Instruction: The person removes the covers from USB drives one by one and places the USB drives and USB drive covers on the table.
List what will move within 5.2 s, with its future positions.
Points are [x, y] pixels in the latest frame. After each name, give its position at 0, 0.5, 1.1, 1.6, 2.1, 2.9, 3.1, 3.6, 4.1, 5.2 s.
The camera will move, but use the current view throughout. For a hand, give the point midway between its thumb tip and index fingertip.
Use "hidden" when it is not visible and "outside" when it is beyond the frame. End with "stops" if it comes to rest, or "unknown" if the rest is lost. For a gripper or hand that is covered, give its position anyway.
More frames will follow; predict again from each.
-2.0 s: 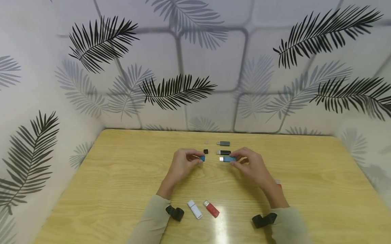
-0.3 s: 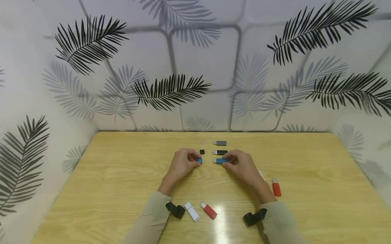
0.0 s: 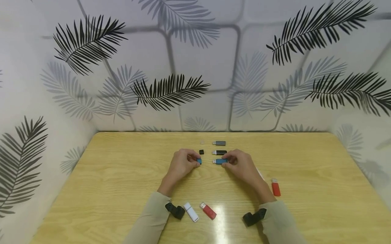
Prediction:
left hand: [201, 158] [201, 158] [201, 158] [201, 158] [200, 157] [195, 156] [196, 155] [199, 155] [203, 156] [221, 166]
right hand: [222, 159] [222, 159] [222, 159] [222, 159] [225, 156] [232, 153] [234, 153] [242, 158] [251, 164] [251, 172]

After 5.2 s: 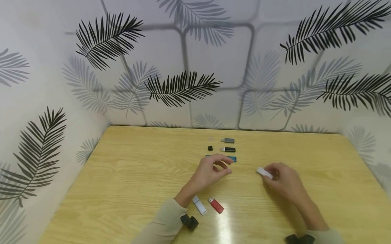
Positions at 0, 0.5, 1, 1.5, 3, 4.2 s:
white USB drive: [266, 174] [260, 174] [253, 177] [249, 178] [233, 162] [233, 165]
white USB cap: [260, 170] [253, 170] [246, 174] [241, 175] [225, 161] [224, 165]
left hand: [230, 163] [235, 169] [237, 172] [239, 172] [225, 159] [224, 163]
right hand: [260, 170] [255, 170] [248, 173] [244, 174] [230, 160] [232, 164]

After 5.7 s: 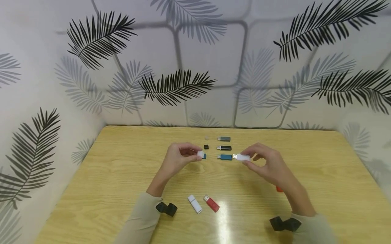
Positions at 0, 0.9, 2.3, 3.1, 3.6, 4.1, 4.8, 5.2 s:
white USB drive: [242, 157] [232, 161] [225, 166] stops
white USB cap: [200, 155] [201, 159] [203, 165] stops
left hand: [202, 152] [202, 157] [205, 161] [205, 162] [201, 159] [203, 156] [213, 157] [219, 158]
right hand: [240, 156] [231, 160] [225, 164] [225, 163] [228, 160] [233, 158] [250, 165] [260, 171]

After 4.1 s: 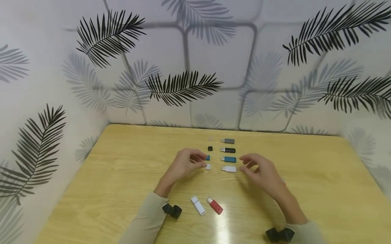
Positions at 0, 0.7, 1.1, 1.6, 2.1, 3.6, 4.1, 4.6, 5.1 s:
red USB drive: [284, 187] [284, 187] [284, 187] [283, 187] [284, 187] [270, 184] [261, 181] [252, 176] [241, 170]
clear USB cap: hidden hidden hidden [282, 180] [278, 181] [262, 180] [253, 178] [244, 173] [232, 168]
left hand: [207, 158] [218, 159] [224, 160] [233, 165] [244, 168] [259, 176] [252, 175] [245, 171] [233, 165]
right hand: [238, 160] [255, 168] [265, 174] [275, 182] [277, 185] [267, 182] [259, 180] [252, 174] [240, 168]

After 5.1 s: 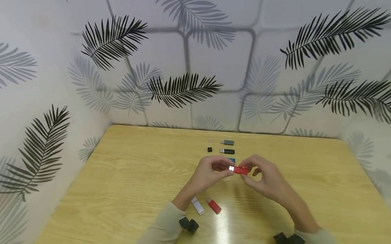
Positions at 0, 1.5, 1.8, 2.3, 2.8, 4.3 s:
red USB drive: [239, 170] [227, 171] [227, 171] [236, 166] [240, 168] [230, 179]
clear USB cap: [231, 168] [220, 170] [219, 170] [206, 159] [205, 165] [206, 176]
left hand: [232, 166] [221, 167] [220, 167] [208, 157] [207, 163] [208, 172]
right hand: [238, 169] [229, 169] [228, 169] [237, 165] [240, 167] [230, 175]

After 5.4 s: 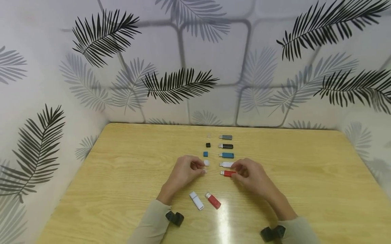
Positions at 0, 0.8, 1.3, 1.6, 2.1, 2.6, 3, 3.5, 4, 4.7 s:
red USB drive: [213, 201] [213, 201] [213, 201] [212, 200] [213, 200] [217, 192] [222, 186] [224, 176] stops
left hand: [205, 165] [203, 167] [202, 172] [203, 176] [206, 182] [212, 184] [216, 180] [217, 171] stops
right hand: [230, 168] [228, 174] [220, 185] [215, 192] [215, 196] [218, 190] [223, 184] [225, 175] stops

